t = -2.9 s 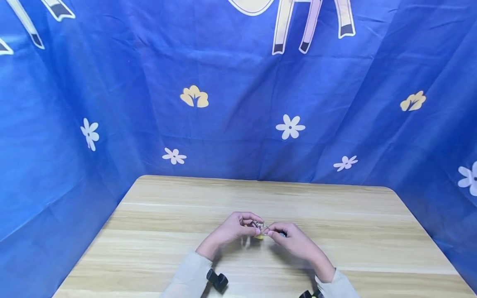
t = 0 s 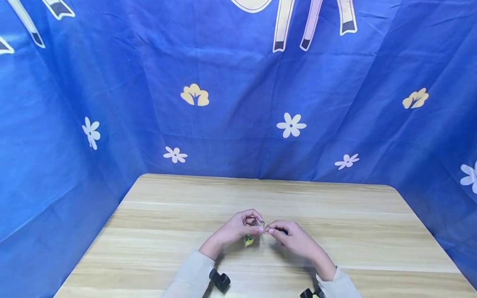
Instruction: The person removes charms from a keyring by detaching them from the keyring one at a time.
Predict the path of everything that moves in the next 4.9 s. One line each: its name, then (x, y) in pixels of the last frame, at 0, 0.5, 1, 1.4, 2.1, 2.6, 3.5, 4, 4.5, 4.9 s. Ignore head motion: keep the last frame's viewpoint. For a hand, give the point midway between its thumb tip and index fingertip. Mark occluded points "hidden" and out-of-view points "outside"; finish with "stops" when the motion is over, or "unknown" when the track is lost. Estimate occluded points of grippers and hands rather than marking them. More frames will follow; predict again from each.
yellow and green charm with ring: (249, 241) (242, 241) (243, 240) (242, 240) (240, 239) (237, 243) (242, 248) (242, 248) (240, 244) (240, 242)
left hand: (250, 229) (251, 228) (251, 227) (250, 228) (249, 228) (250, 229) (254, 236) (254, 238) (251, 233) (250, 231)

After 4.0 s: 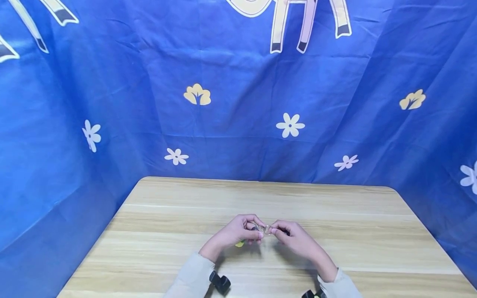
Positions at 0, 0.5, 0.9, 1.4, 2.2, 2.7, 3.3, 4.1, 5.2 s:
blue charm with ring: (284, 231) (281, 228) (281, 226) (281, 226) (282, 228) (284, 221) (291, 221) (295, 228) (298, 227)
yellow and green charm with ring: (240, 244) (238, 239) (238, 238) (236, 238) (245, 235) (251, 233) (252, 233) (260, 238) (261, 236)
left hand: (252, 234) (249, 229) (248, 227) (246, 225) (247, 224) (249, 223) (249, 225) stops
right hand: (257, 233) (254, 229) (255, 228) (256, 227) (262, 222) (269, 215) (276, 214) (283, 217) (287, 218)

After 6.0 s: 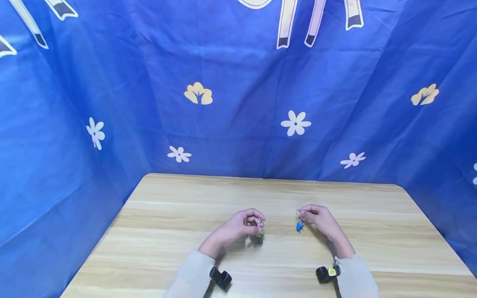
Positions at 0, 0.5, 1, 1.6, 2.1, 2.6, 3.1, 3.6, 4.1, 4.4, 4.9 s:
metal keyring with grey charm: (259, 227) (260, 227) (263, 228) (264, 227) (268, 227) (268, 226) (268, 225) (268, 226) stops
yellow and green charm with ring: (260, 235) (261, 235) (265, 237) (264, 237) (267, 237) (271, 237) (270, 237) (270, 235) (271, 238) (274, 241) (287, 238)
right hand: (288, 213) (289, 212) (289, 213) (280, 212) (277, 215) (276, 216) (269, 220) (262, 229) (259, 235) (260, 235) (265, 231)

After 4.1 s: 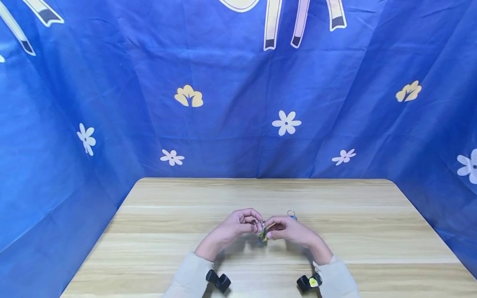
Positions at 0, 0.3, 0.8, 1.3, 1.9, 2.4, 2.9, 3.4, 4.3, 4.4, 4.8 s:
metal keyring with grey charm: (261, 226) (262, 227) (262, 227) (260, 225) (259, 226) (258, 225) (256, 221) (252, 220) (256, 219) stops
yellow and green charm with ring: (265, 236) (268, 239) (281, 235) (282, 223) (282, 224) (283, 223) (281, 221) (280, 223) hidden hidden hidden
right hand: (254, 234) (254, 234) (259, 230) (256, 229) (256, 229) (253, 226) (253, 223) (252, 227) (255, 223) stops

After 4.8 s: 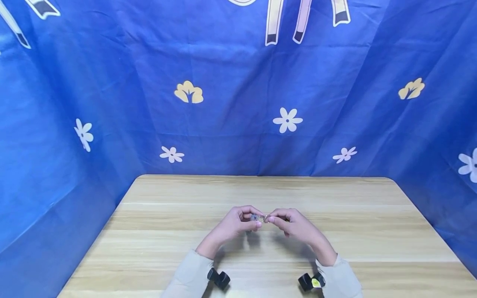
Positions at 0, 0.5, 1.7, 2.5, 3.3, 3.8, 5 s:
right hand: (255, 222) (254, 222) (255, 221) (253, 223) (253, 223) (254, 225) (266, 206)

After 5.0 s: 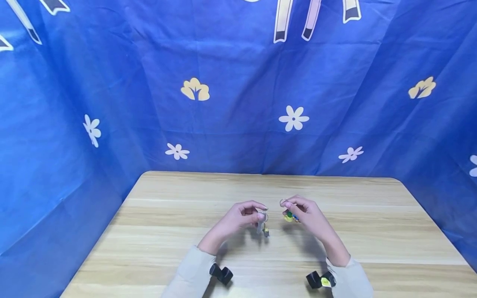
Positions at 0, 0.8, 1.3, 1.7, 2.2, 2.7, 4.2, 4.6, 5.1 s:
left hand: (253, 214) (256, 222) (254, 222) (254, 223) (254, 223) (254, 224) (251, 225) stops
right hand: (272, 206) (271, 207) (271, 210) (271, 212) (270, 216) (271, 216) (269, 202) (270, 199) (266, 204)

